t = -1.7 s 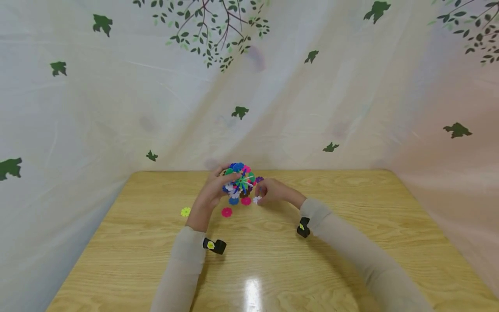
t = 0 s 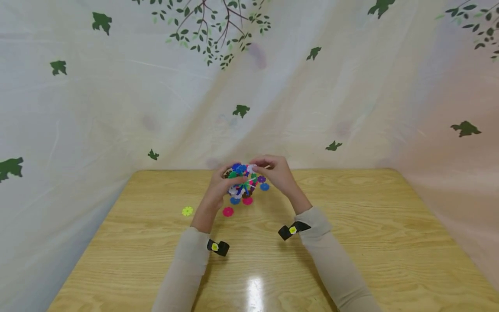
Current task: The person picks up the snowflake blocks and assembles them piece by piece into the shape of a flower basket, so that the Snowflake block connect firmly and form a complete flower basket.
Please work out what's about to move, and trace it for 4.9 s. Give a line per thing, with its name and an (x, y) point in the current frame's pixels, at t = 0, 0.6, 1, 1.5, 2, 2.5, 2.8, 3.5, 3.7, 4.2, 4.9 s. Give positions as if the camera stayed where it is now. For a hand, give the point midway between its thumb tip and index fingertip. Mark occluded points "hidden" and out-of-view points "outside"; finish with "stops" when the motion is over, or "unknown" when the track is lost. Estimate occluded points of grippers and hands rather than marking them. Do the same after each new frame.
multicolored snowflake block basket: (241, 180) (241, 183) (241, 182) (249, 192) (237, 181) (237, 181) (238, 179) (240, 183) stops
white snowflake block: (251, 168) (251, 171) (250, 172) (249, 177) (236, 167) (234, 167) (237, 166) (238, 169) stops
blue snowflake block: (264, 186) (264, 186) (264, 186) (264, 186) (264, 186) (263, 186) (264, 188) (260, 170) (254, 166) (249, 170) (246, 171)
left hand: (244, 170) (244, 172) (245, 172) (251, 179) (239, 171) (238, 170) (240, 171) stops
right hand: (252, 165) (251, 168) (251, 168) (248, 173) (265, 173) (265, 187) (266, 189) (260, 167) (255, 164) (250, 167) (247, 168)

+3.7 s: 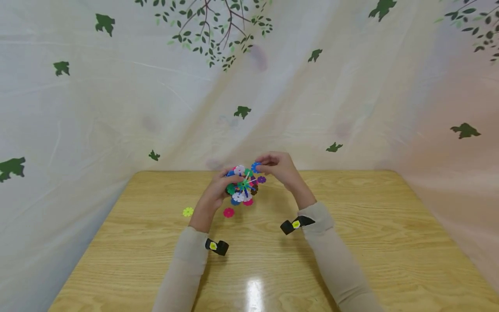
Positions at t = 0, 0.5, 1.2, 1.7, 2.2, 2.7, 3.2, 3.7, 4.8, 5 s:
multicolored snowflake block basket: (242, 184) (241, 185) (239, 185) (239, 185) (238, 181) (233, 175) (237, 174) (236, 172) (240, 177) (241, 177)
white snowflake block: (239, 170) (240, 172) (239, 173) (240, 173) (234, 168) (223, 162) (225, 163) (222, 162) (232, 167) (233, 167)
blue snowflake block: (256, 167) (250, 171) (247, 172) (247, 173) (245, 167) (234, 158) (235, 159) (232, 157) (241, 162) (242, 163)
pink snowflake block: (249, 202) (249, 202) (249, 202) (249, 202) (249, 202) (249, 202) (247, 200) (260, 200) (252, 162) (253, 163)
left hand: (243, 173) (244, 175) (243, 174) (243, 175) (240, 171) (235, 167) (237, 167) (236, 168) (241, 170) (242, 170)
right hand: (257, 164) (251, 168) (248, 168) (248, 171) (251, 165) (253, 194) (248, 202) (261, 198) (253, 159) (253, 160)

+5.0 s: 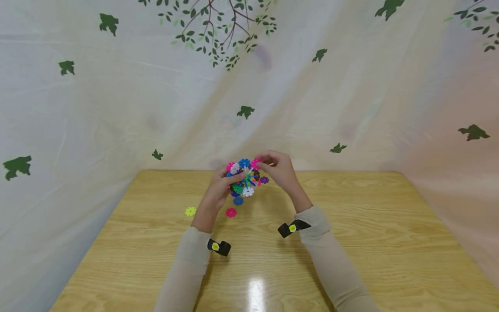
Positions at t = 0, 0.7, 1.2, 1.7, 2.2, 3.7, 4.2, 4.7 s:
multicolored snowflake block basket: (243, 178) (242, 185) (241, 181) (242, 182) (250, 191) (245, 183) stops
blue snowflake block: (245, 164) (243, 171) (239, 167) (241, 168) (241, 178) hidden hidden hidden
pink snowflake block: (256, 164) (253, 168) (249, 165) (249, 167) (250, 175) (235, 170) (239, 173) (242, 173)
purple snowflake block: (264, 179) (264, 179) (264, 179) (264, 179) hidden (269, 186) (257, 169) (252, 171)
left hand: (244, 171) (248, 176) (246, 173) (247, 173) (252, 178) (242, 175) (245, 176) (248, 176)
right hand: (256, 161) (251, 166) (251, 163) (251, 165) (248, 171) (268, 187) (257, 166) (249, 169)

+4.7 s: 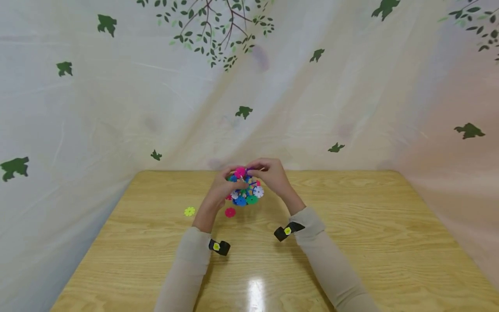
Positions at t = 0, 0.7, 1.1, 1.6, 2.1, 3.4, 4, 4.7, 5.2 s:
multicolored snowflake block basket: (245, 186) (243, 185) (244, 185) (230, 174) (225, 173) (241, 181) (245, 181) stops
pink snowflake block: (241, 172) (239, 170) (240, 171) (220, 161) (215, 164) (228, 170) (232, 170) stops
purple snowflake block: (251, 171) (250, 169) (249, 170) (230, 158) (224, 157) (237, 166) (243, 165) stops
pink snowflake block: (230, 212) (230, 212) (230, 212) (230, 212) (230, 212) (262, 164) (254, 166) stops
left hand: (247, 176) (246, 175) (246, 175) (227, 163) (218, 163) (240, 172) (244, 170) stops
right hand: (247, 169) (248, 168) (248, 169) (250, 176) (233, 210) (263, 162) (254, 163) stops

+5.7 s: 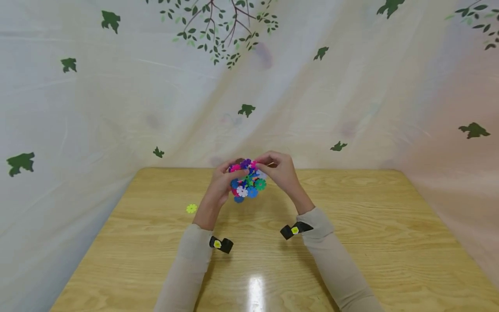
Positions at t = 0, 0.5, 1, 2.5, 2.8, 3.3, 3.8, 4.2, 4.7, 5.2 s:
multicolored snowflake block basket: (247, 178) (251, 176) (275, 179) (303, 189) stops
pink snowflake block: (235, 167) (238, 165) (260, 171) (290, 179) (291, 179) (294, 178) stops
purple snowflake block: (246, 164) (247, 161) (269, 164) (299, 174) (301, 174) stops
pink snowflake block: (255, 165) (259, 162) (280, 164) (309, 177) stops
left hand: (247, 165) (247, 163) (263, 174) (291, 182) (293, 181) (295, 179) (295, 181) (287, 179) (232, 177) (196, 203)
right hand: (256, 164) (266, 165) (287, 167) (316, 179) (316, 179) (318, 177) (318, 177) (319, 169) (273, 170) (242, 195)

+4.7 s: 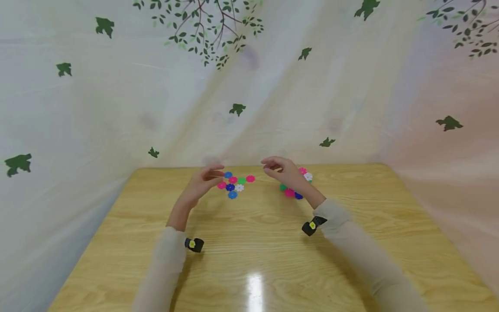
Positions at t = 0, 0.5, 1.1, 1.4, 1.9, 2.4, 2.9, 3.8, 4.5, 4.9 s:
yellow snowflake block: (187, 206) (187, 206) (188, 205) (195, 203) (225, 181) (231, 174) (233, 173) (234, 173) (235, 174) (225, 173)
blue snowflake block: (232, 195) (232, 195) (237, 198) (241, 198) (240, 177) (240, 171) (241, 169) (242, 167) (241, 172) (233, 171)
left hand: (225, 174) (191, 200) (190, 205) (199, 204) (225, 178) (231, 172) (233, 173) (234, 171) (236, 173) (229, 173)
right hand: (264, 167) (234, 192) (237, 200) (241, 198) (239, 176) (240, 168) (242, 166) (244, 164) (242, 169) (236, 176)

